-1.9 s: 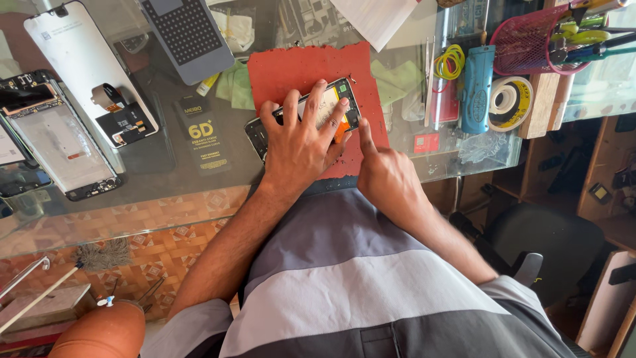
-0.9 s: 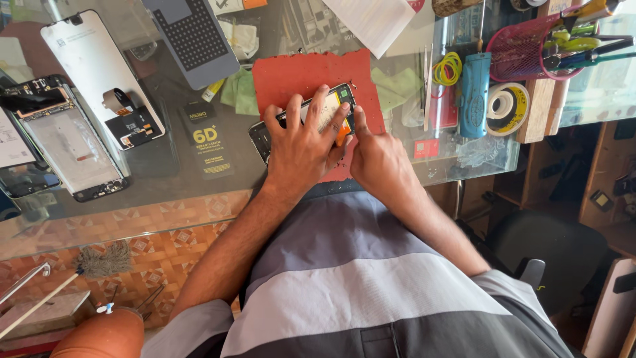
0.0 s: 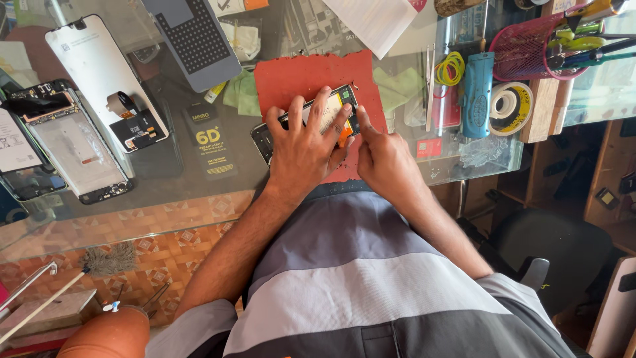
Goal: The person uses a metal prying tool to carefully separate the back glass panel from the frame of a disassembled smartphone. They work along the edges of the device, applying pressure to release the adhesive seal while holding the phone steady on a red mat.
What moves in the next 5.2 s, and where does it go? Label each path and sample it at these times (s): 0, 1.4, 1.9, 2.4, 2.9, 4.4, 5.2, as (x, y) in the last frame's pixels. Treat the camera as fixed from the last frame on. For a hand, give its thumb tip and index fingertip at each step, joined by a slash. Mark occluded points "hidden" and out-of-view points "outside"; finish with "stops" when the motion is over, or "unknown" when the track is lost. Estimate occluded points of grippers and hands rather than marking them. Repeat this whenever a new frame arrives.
right hand: (365, 143)/(358, 106) (372, 147)/(363, 106) (372, 144)/(362, 102) (362, 145)/(363, 105) (364, 137)/(357, 93) (374, 169)/(368, 129) (371, 152)/(366, 112)

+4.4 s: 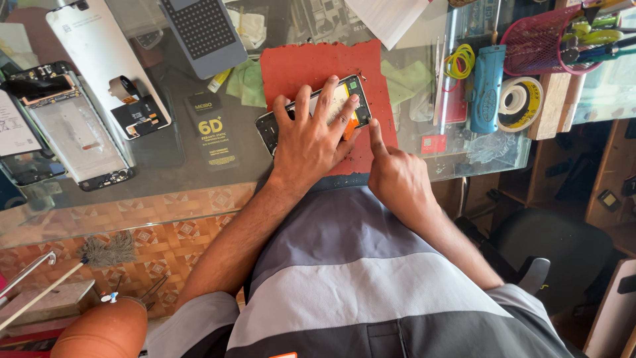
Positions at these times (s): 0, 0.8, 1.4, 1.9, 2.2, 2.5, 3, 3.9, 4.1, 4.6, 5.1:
opened smartphone with exposed battery and orange tab: (313, 116) (310, 117) (310, 115) (312, 115) (313, 115) (312, 118) (312, 122) (305, 124) (302, 123) (301, 117) (301, 113)
left hand: (354, 129)/(351, 96) (355, 134)/(353, 97) (355, 129)/(353, 96) (356, 133)/(354, 95) (357, 133)/(354, 95) (351, 130)/(351, 95) (372, 135)/(341, 81) (358, 171)/(332, 113) (352, 165)/(331, 111) (352, 162)/(346, 133) (353, 155)/(347, 125)
right hand: (378, 161)/(374, 119) (375, 144)/(372, 102) (370, 140)/(369, 100) (369, 141)/(370, 99) (376, 149)/(375, 107) (373, 148)/(372, 107) (387, 125)/(384, 97) (401, 144)/(390, 98) (400, 149)/(388, 110) (373, 166)/(362, 131) (367, 166)/(364, 124)

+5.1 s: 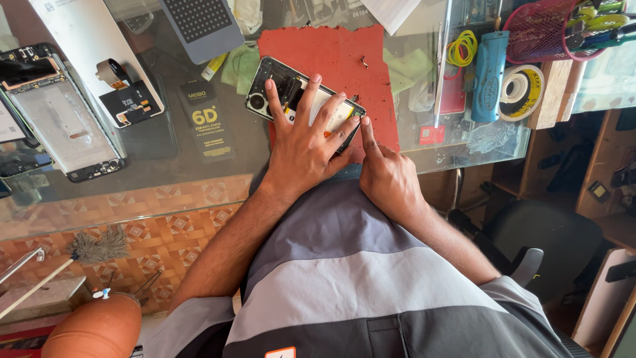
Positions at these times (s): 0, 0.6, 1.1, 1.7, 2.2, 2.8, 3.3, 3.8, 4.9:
right hand: (370, 159)/(368, 117) (371, 163)/(371, 120) (374, 149)/(365, 109) (396, 144)/(367, 108) (392, 143)/(366, 107) (390, 148)/(367, 113) (389, 145)/(365, 109) (388, 143)/(362, 108) (386, 141)/(357, 108)

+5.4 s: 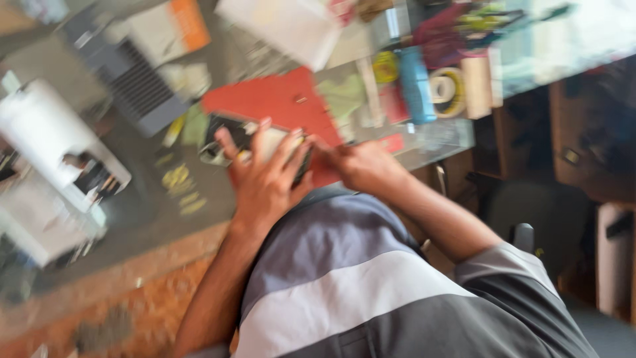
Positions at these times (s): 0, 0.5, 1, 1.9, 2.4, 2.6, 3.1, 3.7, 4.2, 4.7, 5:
opened smartphone with exposed battery and orange tab: (256, 149) (259, 151) (276, 132) (272, 145) (267, 142) (263, 140) (259, 137) (257, 136) (256, 135) (247, 131) (243, 134)
left hand: (309, 172)/(302, 145) (312, 172)/(300, 143) (329, 156)/(319, 126) (325, 165)/(312, 142) (321, 162)/(308, 136) (316, 161)/(303, 134) (315, 159)/(300, 132) (309, 156)/(290, 132) (310, 153)/(286, 137) (309, 156)/(283, 146) (311, 160)/(268, 142)
right hand: (341, 165)/(313, 136) (337, 171)/(314, 136) (355, 162)/(334, 122) (341, 172)/(325, 135) (340, 167)/(322, 133) (346, 162)/(318, 130) (339, 156)/(312, 126) (329, 150)/(301, 121) (319, 146)/(291, 117) (296, 132)/(261, 104) (285, 125)/(246, 101)

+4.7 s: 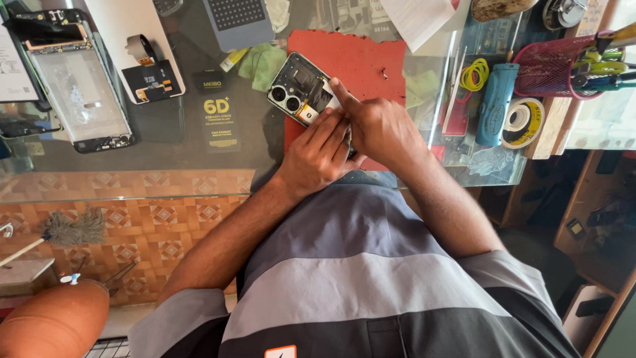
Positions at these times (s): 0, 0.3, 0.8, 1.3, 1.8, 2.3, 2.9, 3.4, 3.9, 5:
opened smartphone with exposed battery and orange tab: (314, 102) (311, 104) (319, 107) (323, 107) (321, 112) (319, 116) (322, 113) (320, 110) (321, 107) (320, 104)
left hand: (363, 151)/(343, 131) (367, 156)/(332, 122) (351, 143)/(309, 79) (357, 143)/(311, 76) (353, 147)/(310, 83) (355, 145)/(310, 83) (354, 143)/(310, 83) (354, 142)/(312, 78) (355, 138)/(307, 75) (348, 139)/(316, 77)
right hand: (357, 122)/(337, 82) (350, 111)/(325, 73) (345, 115)/(322, 70) (342, 111)/(319, 62) (335, 106)/(315, 66) (338, 96)/(314, 61) (347, 106)/(321, 68) (335, 100)/(310, 60) (349, 101)/(320, 66) (347, 110)/(327, 69)

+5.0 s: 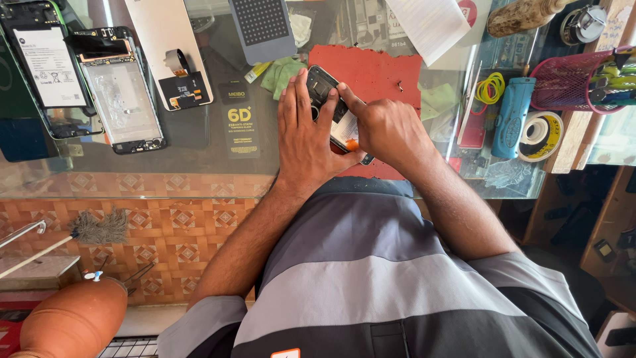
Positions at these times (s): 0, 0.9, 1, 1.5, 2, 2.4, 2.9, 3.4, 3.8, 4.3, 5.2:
opened smartphone with exposed battery and orange tab: (336, 115) (337, 117) (336, 117) (335, 117) (333, 117) (334, 118) (333, 118) (333, 118) (333, 117) (340, 119) (344, 130)
left hand: (362, 149)/(333, 90) (364, 149)/(332, 88) (363, 149)/(333, 86) (361, 152)/(326, 91) (360, 151)/(325, 93) (359, 154)/(326, 95) (365, 152)/(325, 91) (361, 150)/(326, 92) (361, 151)/(326, 91) (333, 121)/(321, 95) (327, 52)/(312, 72)
right hand: (361, 122)/(343, 83) (361, 119)/(338, 80) (362, 119)/(338, 80) (360, 120)/(338, 80) (356, 124)/(337, 80) (346, 113)/(328, 73) (347, 110)/(327, 73) (340, 108)/(323, 70) (342, 110)/(325, 73) (379, 120)/(363, 78) (400, 143)/(409, 108)

